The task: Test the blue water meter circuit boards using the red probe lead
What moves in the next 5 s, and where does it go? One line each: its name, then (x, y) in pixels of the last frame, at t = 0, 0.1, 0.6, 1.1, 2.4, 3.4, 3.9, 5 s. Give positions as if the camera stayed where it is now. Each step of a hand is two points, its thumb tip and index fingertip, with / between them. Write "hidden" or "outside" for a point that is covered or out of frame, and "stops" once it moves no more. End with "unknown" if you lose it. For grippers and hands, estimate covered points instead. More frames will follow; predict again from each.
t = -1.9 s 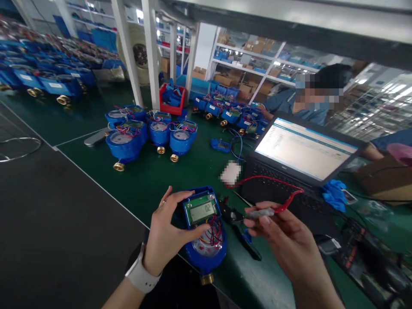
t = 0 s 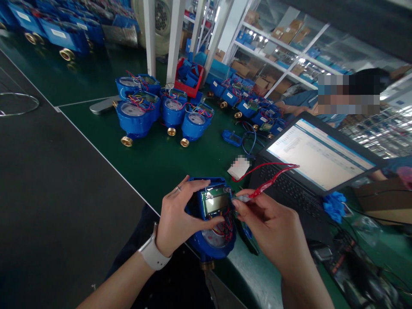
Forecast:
red probe lead: (256, 193) (256, 193) (262, 198) (258, 197) (255, 197) (258, 196) (262, 200) (258, 198)
right hand: (236, 202)/(233, 200) (236, 202)/(234, 199) (250, 200)/(242, 198) (245, 202)/(238, 199) (241, 205)/(234, 203) (245, 201)/(238, 198) (250, 204)/(243, 199) (244, 203)/(238, 197)

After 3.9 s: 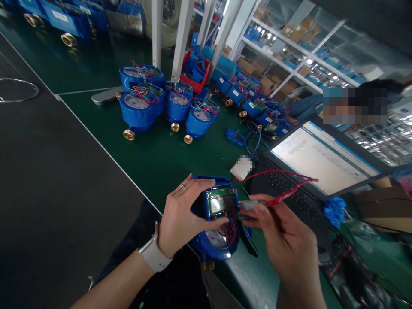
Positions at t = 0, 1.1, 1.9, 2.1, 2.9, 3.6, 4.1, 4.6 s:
right hand: (256, 206)/(248, 201) (249, 205)/(243, 199) (250, 204)/(244, 199) (249, 204)/(242, 199) (248, 204)/(240, 200) stops

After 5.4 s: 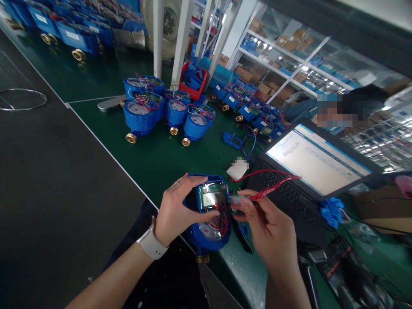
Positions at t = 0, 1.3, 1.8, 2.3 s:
red probe lead: (256, 197) (252, 192) (290, 209) (296, 221)
right hand: (243, 202)/(236, 197) (239, 198)/(232, 194) (270, 207)/(262, 200) unknown

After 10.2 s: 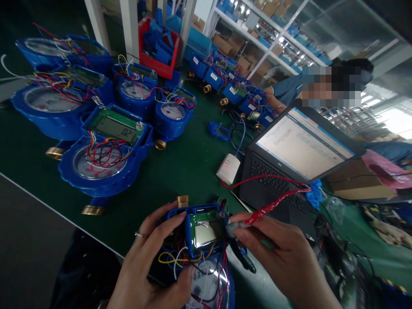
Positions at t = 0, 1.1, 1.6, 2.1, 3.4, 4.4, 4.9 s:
red probe lead: (255, 217) (255, 221) (262, 225) (256, 221) stops
right hand: (237, 229)/(229, 225) (239, 230)/(231, 226) (245, 233)/(235, 226) (240, 229)/(232, 225) stops

